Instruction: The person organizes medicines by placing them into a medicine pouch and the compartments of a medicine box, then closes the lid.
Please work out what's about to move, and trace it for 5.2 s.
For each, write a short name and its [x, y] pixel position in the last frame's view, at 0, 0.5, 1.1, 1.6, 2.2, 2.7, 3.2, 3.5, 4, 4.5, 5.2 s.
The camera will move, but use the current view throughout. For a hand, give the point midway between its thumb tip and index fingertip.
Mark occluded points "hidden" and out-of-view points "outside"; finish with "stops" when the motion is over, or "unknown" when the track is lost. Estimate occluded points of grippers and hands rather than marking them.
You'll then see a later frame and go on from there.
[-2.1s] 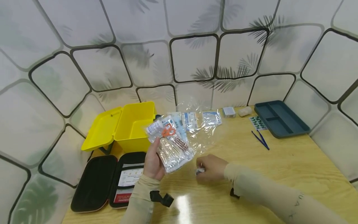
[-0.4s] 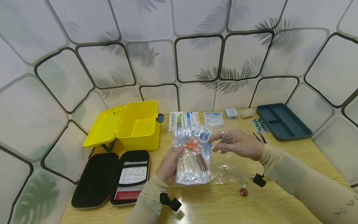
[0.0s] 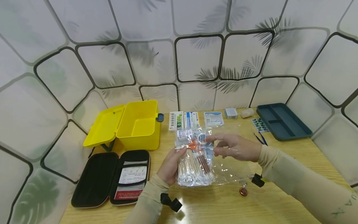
clear plastic bag of first-aid supplies: [202, 157] [203, 157] [203, 157] [201, 156] [203, 157] [203, 158] [202, 157] [204, 159] [204, 159] [182, 140] [187, 144]
small white tape roll: [202, 138] [200, 136] hidden hidden hidden [203, 142] [202, 140] [203, 141] [204, 141] [174, 125] [181, 128]
bunch of small safety pins: [243, 181] [243, 181] [243, 181] [243, 181] [243, 181] [243, 181] [243, 181] [243, 181] [243, 181] [243, 181] [244, 161]
left hand: [190, 145] [189, 144] [189, 144] [187, 142] [189, 144] [192, 146] [190, 144] [192, 146] [192, 146] [169, 134] [174, 137]
right hand: [209, 144] [209, 141] [214, 142] [216, 143] [213, 147] [212, 148] [214, 144] [213, 148] [217, 146] [244, 153] [237, 167]

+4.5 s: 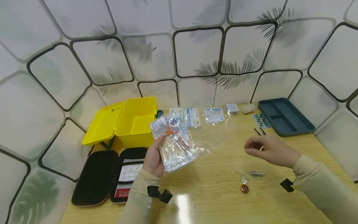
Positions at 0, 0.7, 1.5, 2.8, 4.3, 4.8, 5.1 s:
clear plastic bag of first-aid supplies: [181, 138] [187, 142] [192, 146] [206, 158] [205, 158] [202, 155] [188, 144]
small white tape roll: [173, 123] [181, 125] [188, 129] [204, 140] [203, 139] [200, 136] [180, 126]
bunch of small safety pins: [243, 178] [244, 158] [246, 134] hidden hidden hidden hidden
left hand: [168, 132] [173, 135] [179, 137] [194, 145] [194, 145] [190, 143] [176, 136]
right hand: [245, 151] [238, 164] [244, 131] [210, 157] [213, 145] [224, 135] [252, 139]

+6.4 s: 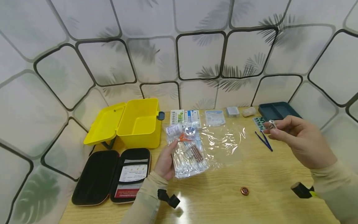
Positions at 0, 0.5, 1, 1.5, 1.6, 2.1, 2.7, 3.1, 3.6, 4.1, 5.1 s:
clear plastic bag of first-aid supplies: [196, 148] [197, 150] [203, 155] [206, 159] [207, 159] [207, 160] [206, 159] [206, 159] [206, 160] [204, 159] [181, 136]
small white tape roll: [190, 131] [193, 133] [201, 139] [205, 141] [205, 142] [204, 141] [206, 142] [205, 141] [205, 142] [203, 142] [172, 124]
small silver metal whistle: [271, 125] [239, 135] [219, 151] [205, 153] [203, 154] [197, 157] [195, 158] hidden hidden hidden hidden
left hand: [182, 138] [185, 140] [192, 144] [195, 146] [196, 147] [196, 146] [195, 146] [195, 147] [195, 147] [194, 146] [165, 131]
right hand: [271, 132] [241, 139] [222, 154] [213, 157] [212, 157] [207, 155] [209, 156] [215, 148] [215, 145] [222, 145] [238, 179]

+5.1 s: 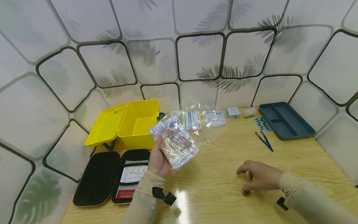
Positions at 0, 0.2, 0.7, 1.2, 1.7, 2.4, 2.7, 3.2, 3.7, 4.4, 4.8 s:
clear plastic bag of first-aid supplies: [181, 137] [182, 137] [183, 138] [185, 139] [191, 145] [199, 153] [201, 155] [203, 156] [204, 158] [190, 146] [186, 143]
small white tape roll: [172, 125] [172, 126] [174, 126] [178, 127] [184, 130] [197, 138] [199, 138] [201, 141] [203, 140] [183, 129] [177, 127]
small round red balm tin: [245, 191] [245, 190] [244, 188] [243, 185] [266, 132] [217, 146] [206, 152] [202, 159] [202, 161] [187, 147] [183, 145]
left hand: [166, 132] [166, 132] [167, 132] [170, 132] [178, 137] [189, 143] [192, 144] [194, 145] [195, 147] [179, 139] [173, 135]
right hand: [238, 179] [236, 187] [238, 184] [241, 187] [264, 134] [219, 147] [210, 152] [208, 155] [212, 150] [250, 123] [264, 138]

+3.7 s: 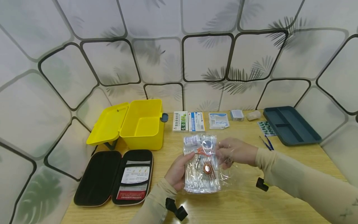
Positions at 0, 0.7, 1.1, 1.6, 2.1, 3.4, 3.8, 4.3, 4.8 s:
clear plastic bag of first-aid supplies: [208, 162] [194, 150] [189, 146] [190, 147] [191, 147] [198, 154] [200, 157] [202, 159] [204, 160]
small white tape roll: [208, 144] [187, 132] [181, 129] [183, 130] [184, 130] [195, 136] [197, 138] [201, 140] [203, 141]
small round red balm tin: [207, 168] [192, 153] [186, 150] [188, 152] [189, 152] [198, 159] [199, 161] [201, 164] [203, 166]
blue plastic tweezers: [267, 143] [267, 143] [266, 142] [267, 144] [268, 126] [224, 145] [215, 149] [203, 153] [200, 152]
left hand: [199, 151] [183, 142] [177, 138] [177, 138] [178, 139] [187, 143] [189, 145] [192, 145] [194, 147]
right hand: [216, 155] [256, 128] [269, 143] [269, 149] [269, 133] [228, 146] [223, 148] [217, 153] [216, 156]

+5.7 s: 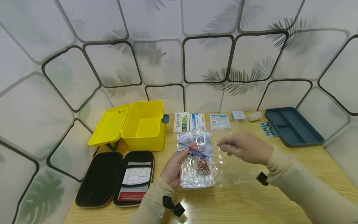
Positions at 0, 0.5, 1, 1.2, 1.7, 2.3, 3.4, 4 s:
clear plastic bag of first-aid supplies: [202, 159] [204, 161] [193, 144] [192, 138] [214, 145] [212, 163] [214, 165] [216, 165]
small white tape roll: [201, 140] [204, 142] [185, 130] [183, 125] [202, 134] [198, 161] [198, 156] [199, 155]
small round red balm tin: [201, 164] [204, 167] [196, 150] [193, 141] [220, 150] [217, 170] [219, 167] [221, 166]
blue plastic tweezers: [195, 151] [198, 153] [184, 142] [184, 138] [209, 148] [208, 169] [208, 168] [209, 166]
left hand: [193, 146] [195, 148] [182, 140] [183, 138] [186, 139] [199, 151] [194, 146] [191, 151]

